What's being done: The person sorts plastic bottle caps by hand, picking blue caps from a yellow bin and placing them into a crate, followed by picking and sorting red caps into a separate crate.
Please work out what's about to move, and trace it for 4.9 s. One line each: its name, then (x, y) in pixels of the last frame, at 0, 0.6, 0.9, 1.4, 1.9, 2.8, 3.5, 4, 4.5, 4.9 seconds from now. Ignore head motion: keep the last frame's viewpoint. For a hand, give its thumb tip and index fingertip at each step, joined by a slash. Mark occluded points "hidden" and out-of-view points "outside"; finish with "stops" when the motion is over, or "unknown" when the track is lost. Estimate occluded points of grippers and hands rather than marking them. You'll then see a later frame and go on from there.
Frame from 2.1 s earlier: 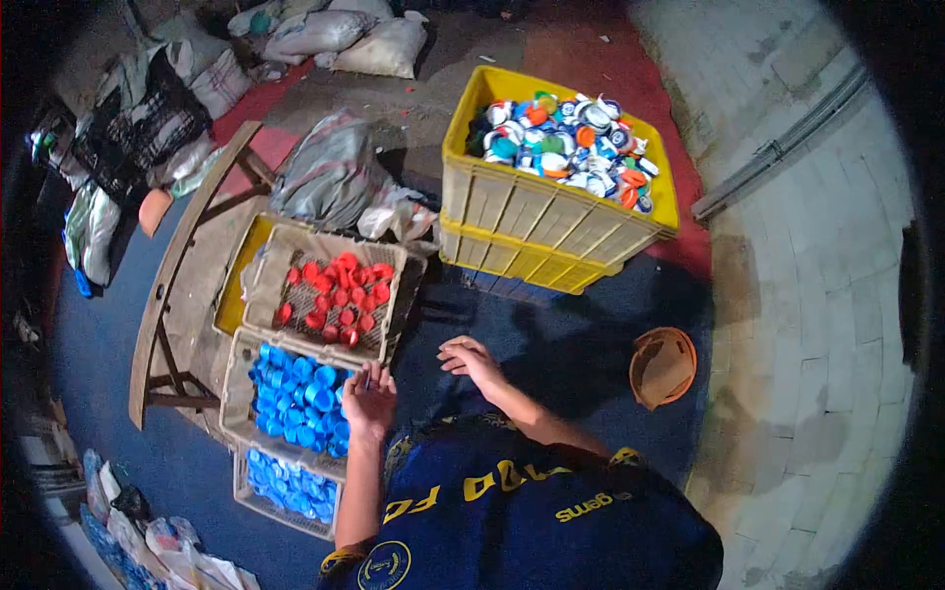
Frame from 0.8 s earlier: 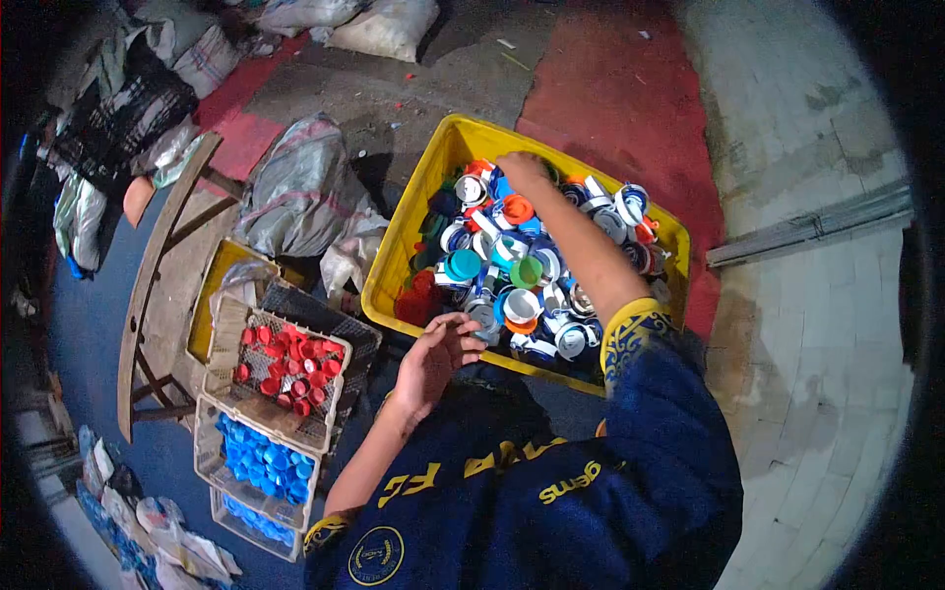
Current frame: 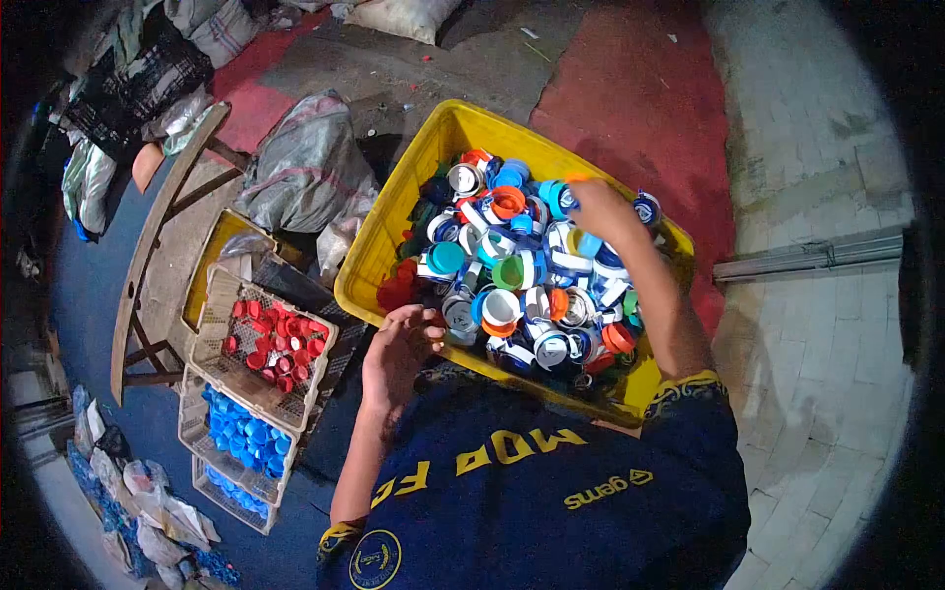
light blue cap with printed label: (514, 173) (514, 173) (514, 173) (502, 188) (478, 216) (389, 344) (395, 326) (397, 323) (388, 320) (382, 317)
light blue cap with printed label: hidden hidden hidden hidden (460, 228) (459, 225) (423, 319) (392, 351) (384, 347) (378, 344)
left hand: (394, 321)/(418, 310) (400, 317)/(423, 307) (401, 314)/(421, 304) (399, 317)/(420, 306) (396, 317)/(418, 306) (350, 316)/(387, 301) (353, 310)/(396, 288) (350, 313)/(389, 280) unknown
right hand: (568, 212)/(575, 201) (462, 256)/(472, 214) (442, 298)/(435, 258) (508, 197)/(511, 181) (468, 238)/(478, 205) (454, 239)/(466, 220) (423, 354)/(414, 291) (466, 275)/(464, 249) (517, 171)/(525, 165) (507, 182)/(518, 178)

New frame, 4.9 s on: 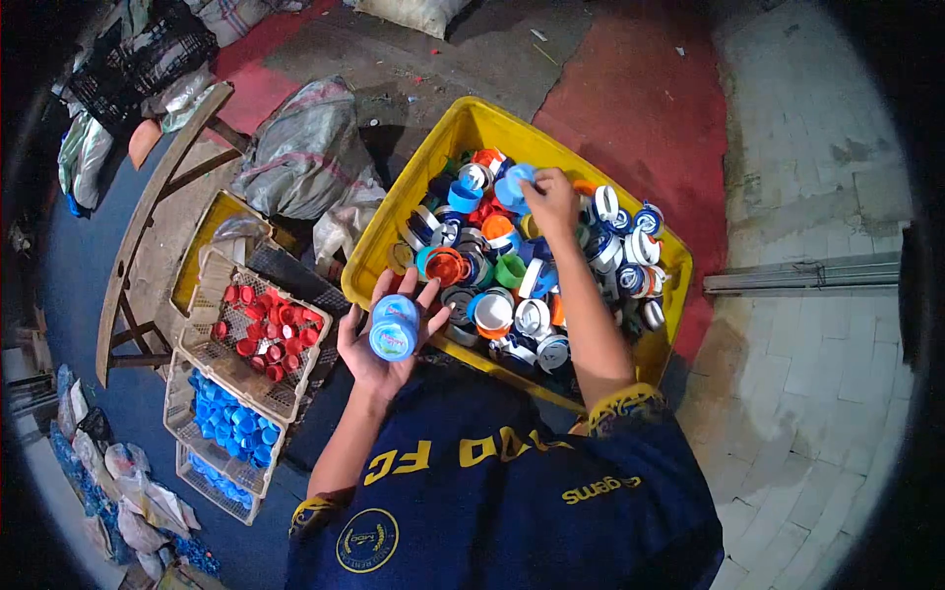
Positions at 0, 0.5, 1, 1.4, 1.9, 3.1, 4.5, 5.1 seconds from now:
light blue cap with printed label: (396, 311) (420, 303) (402, 310) (386, 308) hidden hidden hidden hidden
light blue cap with printed label: (391, 339) (412, 334) (401, 339) (389, 337) (398, 326) (384, 453) (220, 551) hidden
light blue cap with printed label: (520, 180) (446, 312) (426, 314) (413, 310) (416, 298) (376, 433) (209, 548) hidden
light blue cap: (525, 174) (525, 174) (525, 174) (511, 183) (542, 198) (406, 433) (215, 542) hidden
left hand: (348, 306)/(392, 267) (376, 291)/(423, 252) (365, 300)/(413, 258) (354, 301)/(398, 257) (363, 292)/(405, 247) (343, 449)/(349, 389) (217, 560)/(209, 540) (216, 551)/(217, 529)
right hand: (521, 183)/(531, 180) (464, 301)/(462, 285) (534, 182)/(542, 171) (525, 179)/(530, 166) (557, 203)/(555, 183) (420, 410)/(393, 398) (203, 534)/(212, 535) (191, 522)/(201, 524)

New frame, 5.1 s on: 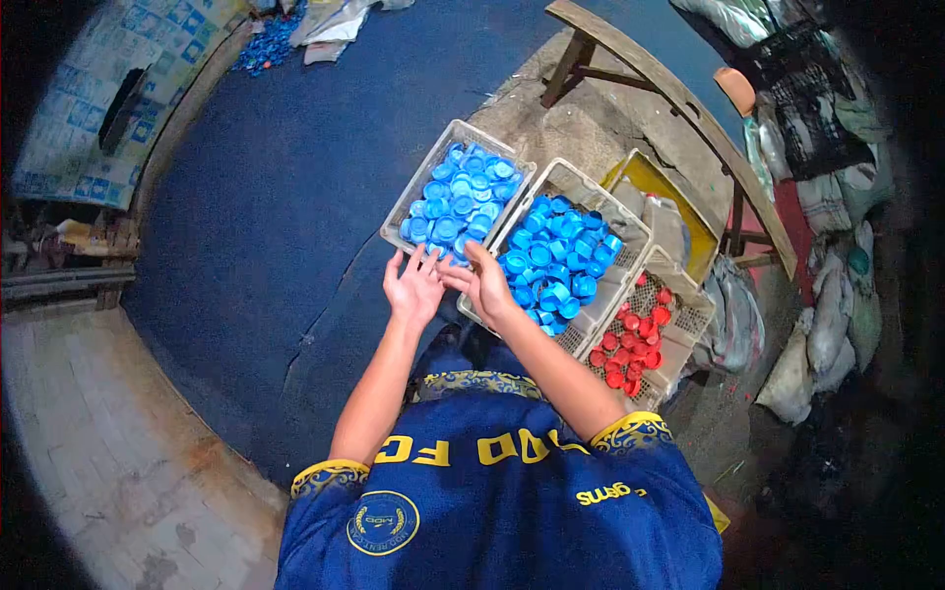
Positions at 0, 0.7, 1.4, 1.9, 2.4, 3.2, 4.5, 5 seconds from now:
left hand: (396, 252)/(424, 243) (406, 280)/(435, 274) (510, 382)/(530, 388) (610, 500)/(614, 504) (669, 541)/(665, 546) (694, 547)/(691, 547) outside/(662, 585) outside
right hand: (473, 242)/(459, 246) (527, 328)/(515, 315) (523, 471)/(515, 458) (528, 520)/(523, 506) (582, 545)/(581, 536) (664, 558)/(669, 551) outside outside

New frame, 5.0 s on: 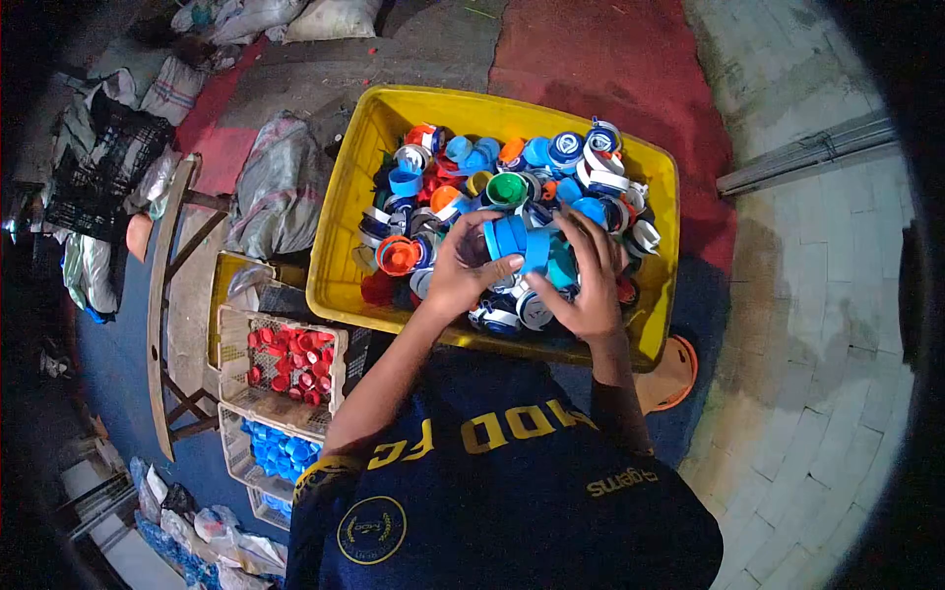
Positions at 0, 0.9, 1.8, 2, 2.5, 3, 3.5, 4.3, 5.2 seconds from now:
blue cap: (505, 237) (413, 254) (396, 258) (388, 264) (370, 264) (366, 266) (341, 284) (335, 276) (374, 269)
blue cap: (537, 249) (501, 229) (434, 253) (426, 261) (401, 271) (378, 307) (358, 321) (352, 312) (378, 314)
blue cap with loose strip: hidden hidden hidden hidden hidden hidden hidden (443, 167) (389, 299)
left hand: (521, 263)/(501, 218) (434, 264)/(414, 231) (433, 275)/(393, 233) (426, 277)/(386, 242) (362, 270)/(370, 240) (341, 274)/(369, 248) (319, 295)/(334, 266) (312, 289)/(329, 258) (348, 280)/(379, 255)
right hand: (538, 274)/(558, 218) (509, 233)/(500, 202) (446, 262)/(444, 245) (435, 270)/(433, 250) (401, 297)/(410, 246) (387, 340)/(365, 286) (456, 211)/(464, 188) (465, 169)/(469, 163) (411, 279)/(408, 268)

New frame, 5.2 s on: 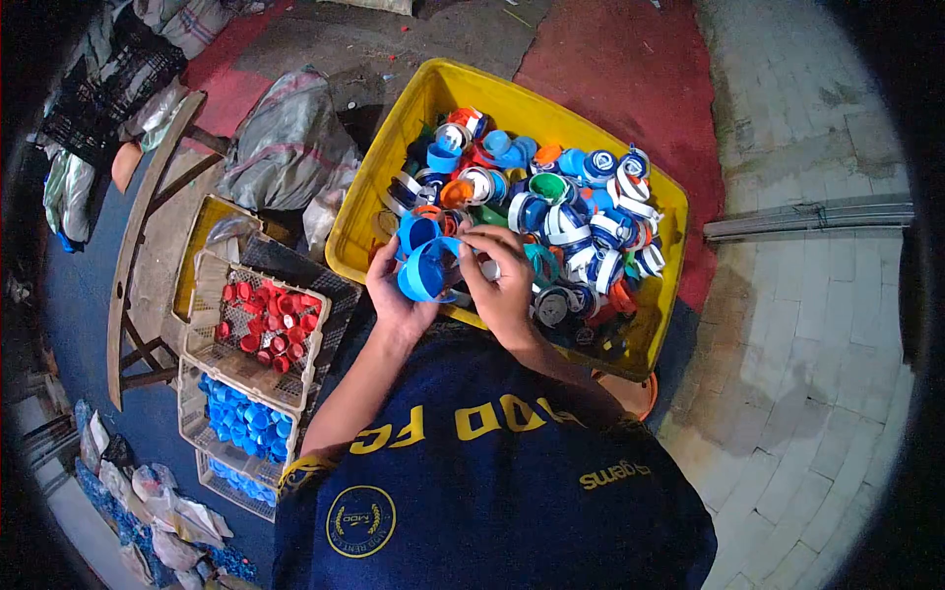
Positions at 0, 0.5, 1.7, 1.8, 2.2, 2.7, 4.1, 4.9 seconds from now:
blue cap: (419, 233) (406, 239) (403, 224) (405, 225) (399, 228) (396, 249) (268, 527) hidden
blue cap: (413, 280) (404, 284) (401, 269) (403, 268) (399, 273) (414, 288) (275, 524) hidden
blue cap with loose strip: (433, 265) (422, 269) (419, 253) (421, 254) (418, 256) (434, 279) (271, 521) hidden
blue cap: hidden hidden (544, 217) (552, 224) (546, 236) (461, 271) (274, 518) hidden
left hand: (390, 238)/(426, 220) (378, 239)/(419, 216) (377, 224)/(424, 202) (379, 226)/(426, 204) (376, 230)/(425, 205) (372, 255)/(402, 232) (261, 532)/(256, 520) (237, 506)/(243, 489)
right hand: (465, 249)/(464, 238) (506, 163)/(507, 161) (550, 178)/(549, 183) (550, 176)/(547, 184) (570, 185)/(555, 189) (493, 228)/(460, 223) (256, 508)/(256, 505) (220, 470)/(232, 465)

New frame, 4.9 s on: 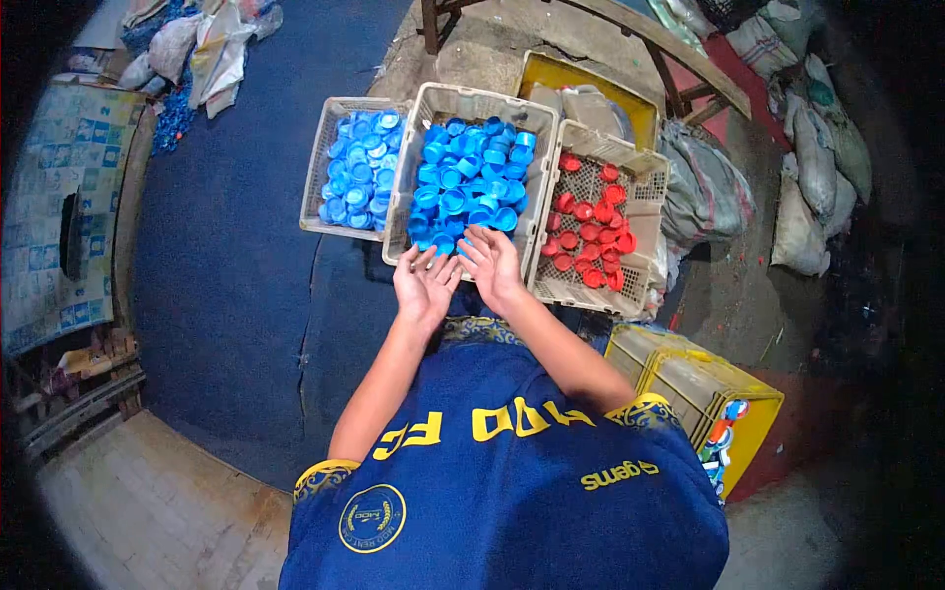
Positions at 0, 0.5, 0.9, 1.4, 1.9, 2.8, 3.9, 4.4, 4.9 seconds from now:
blue cap with wide loose strip: (735, 411) (735, 411) (735, 411) (735, 411) (736, 408) (741, 464) (735, 446) (729, 434) (729, 434)
left hand: (413, 246)/(436, 247) (434, 265)/(451, 267) (522, 308)/(534, 316) (647, 369)/(650, 374) (697, 420)/(700, 424) (742, 472)/(745, 457) (749, 429)/(743, 438) (749, 429)/(740, 430) (750, 427)/(740, 429)
right hand: (489, 229)/(472, 226) (557, 296)/(549, 293) (586, 400)/(582, 395) (708, 481)/(710, 474) (728, 417)/(736, 414) (737, 481)/(737, 479) (742, 467)/(740, 461) (746, 465)/(745, 462) (724, 442)/(727, 436)

